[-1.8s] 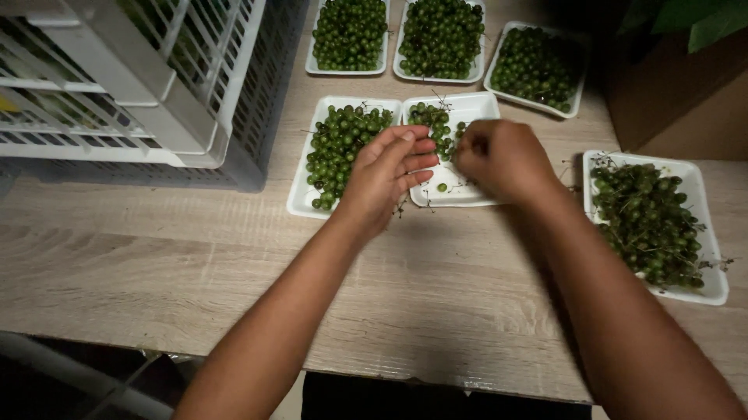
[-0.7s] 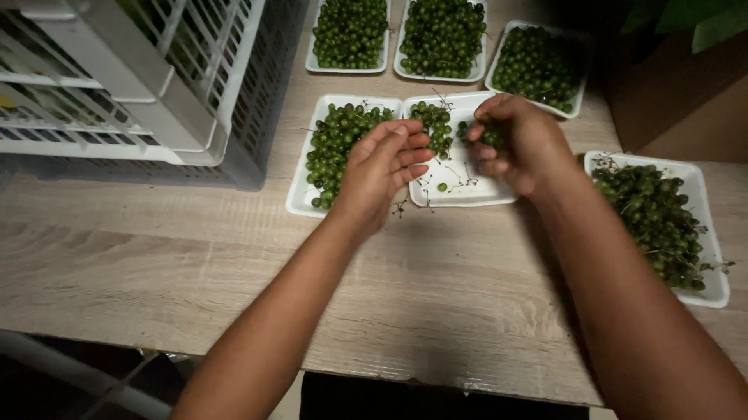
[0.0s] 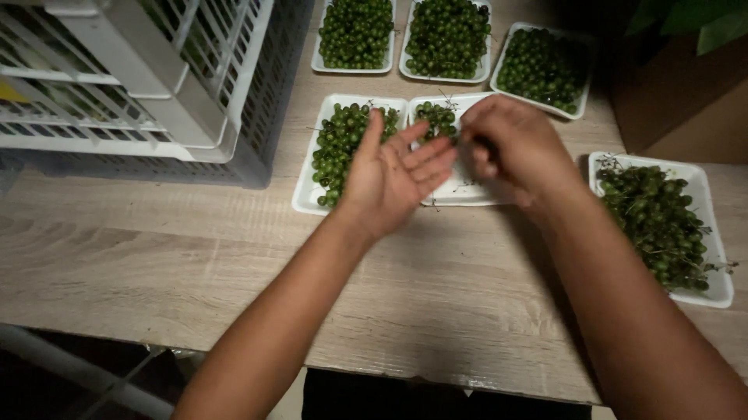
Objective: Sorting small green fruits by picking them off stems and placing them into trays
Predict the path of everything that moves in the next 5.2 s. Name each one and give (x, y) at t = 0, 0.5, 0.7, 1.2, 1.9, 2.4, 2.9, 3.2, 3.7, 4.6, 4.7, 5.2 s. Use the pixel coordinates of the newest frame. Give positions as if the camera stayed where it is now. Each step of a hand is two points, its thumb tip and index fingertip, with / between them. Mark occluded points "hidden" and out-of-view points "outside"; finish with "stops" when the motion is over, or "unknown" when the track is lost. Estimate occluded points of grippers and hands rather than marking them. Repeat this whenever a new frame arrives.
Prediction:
handful of small green fruits: (468, 142) (449, 146) (437, 159) (411, 154) (384, 137) (383, 138) (384, 137) stops
left hand: (373, 109)/(430, 125) (404, 127)/(443, 146) (403, 130)/(443, 148) (383, 129)/(422, 129) (360, 111)/(393, 109) (359, 110)/(392, 107) (357, 109)/(392, 106) (358, 107)/(394, 105) (360, 109)/(396, 106) stops
right hand: (473, 128)/(460, 123) (467, 114)/(445, 119) (467, 115)/(441, 116) (494, 106)/(479, 91) (499, 130)/(467, 113) (473, 145)/(460, 134) (492, 135)/(471, 122) (503, 124)/(482, 113) (492, 143)/(491, 134) (486, 143)/(478, 132) (476, 165)/(469, 153) (473, 168)/(468, 160)

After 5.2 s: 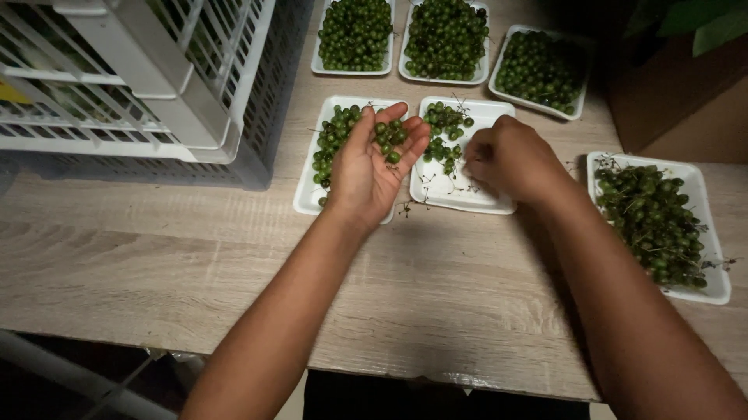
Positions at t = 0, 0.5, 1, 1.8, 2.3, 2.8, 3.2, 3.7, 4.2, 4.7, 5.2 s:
handful of small green fruits: (390, 139) (389, 138) (391, 137) (392, 138) (393, 139) (393, 140) (394, 140) (394, 141) (395, 141) (384, 134) (374, 130)
small bunch of loose green fruits: hidden hidden hidden (491, 140) (489, 150) (487, 160) (486, 169) (485, 158) (484, 148) hidden hidden
left hand: (366, 110)/(402, 108) (367, 109)/(403, 106) (365, 107)/(403, 106) (368, 107)/(406, 107) (369, 109)/(408, 108) (370, 109)/(408, 108) (371, 109)/(407, 108) (370, 109)/(408, 108) (370, 110)/(408, 111) (359, 107)/(396, 104) (348, 100)/(386, 99)
right hand: (473, 169)/(468, 160) (488, 133)/(463, 138) (485, 146)/(478, 145) (502, 108)/(481, 114) (474, 142)/(459, 146) (462, 176)/(460, 174) (470, 146)/(459, 149) (455, 178)/(448, 170) (483, 124)/(473, 124) (436, 185)/(425, 183) (402, 229)/(404, 222)

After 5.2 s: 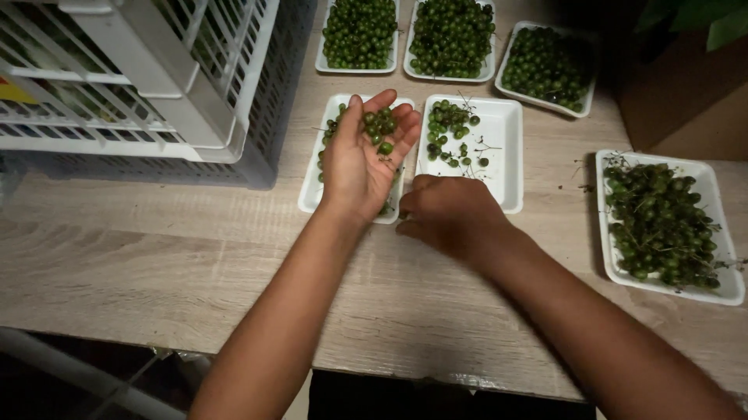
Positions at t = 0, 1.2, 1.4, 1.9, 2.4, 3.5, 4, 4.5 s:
handful of small green fruits: (379, 128) (390, 135) (388, 135) (394, 138) (439, 168) (444, 173) (435, 165) (394, 139)
left hand: (352, 98)/(391, 96) (366, 105)/(403, 105) (367, 104)/(404, 105) (372, 105)/(409, 106) (409, 123)/(454, 145) (426, 136)/(448, 143) (416, 134)/(447, 141) (372, 117)/(398, 113)
right hand: (407, 228)/(409, 221) (469, 167)/(464, 162) (468, 154)/(470, 152) (457, 167)/(454, 161) (524, 91)/(497, 94) (478, 102)/(457, 148) (507, 90)/(483, 114) (444, 215)/(450, 208)

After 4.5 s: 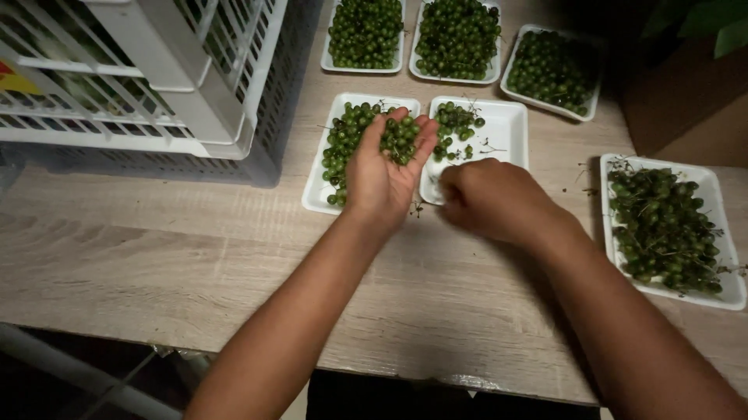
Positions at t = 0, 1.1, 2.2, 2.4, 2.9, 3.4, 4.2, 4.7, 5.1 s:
white foam tray with a few fruits and stems: (476, 152) (504, 174) stops
small bunch of loose green fruits: hidden (490, 147) hidden hidden hidden hidden (506, 136) (506, 144) (506, 151)
left hand: (378, 117)/(404, 114) (385, 116)/(411, 114) (389, 116)/(416, 116) stops
right hand: (448, 217)/(454, 209) (500, 143)/(483, 137) (515, 123)/(516, 115) (521, 124)/(504, 124) (494, 150)/(488, 149) (485, 169)/(471, 174) (509, 124)/(490, 117) (461, 166)/(464, 168) (479, 161)/(474, 164)

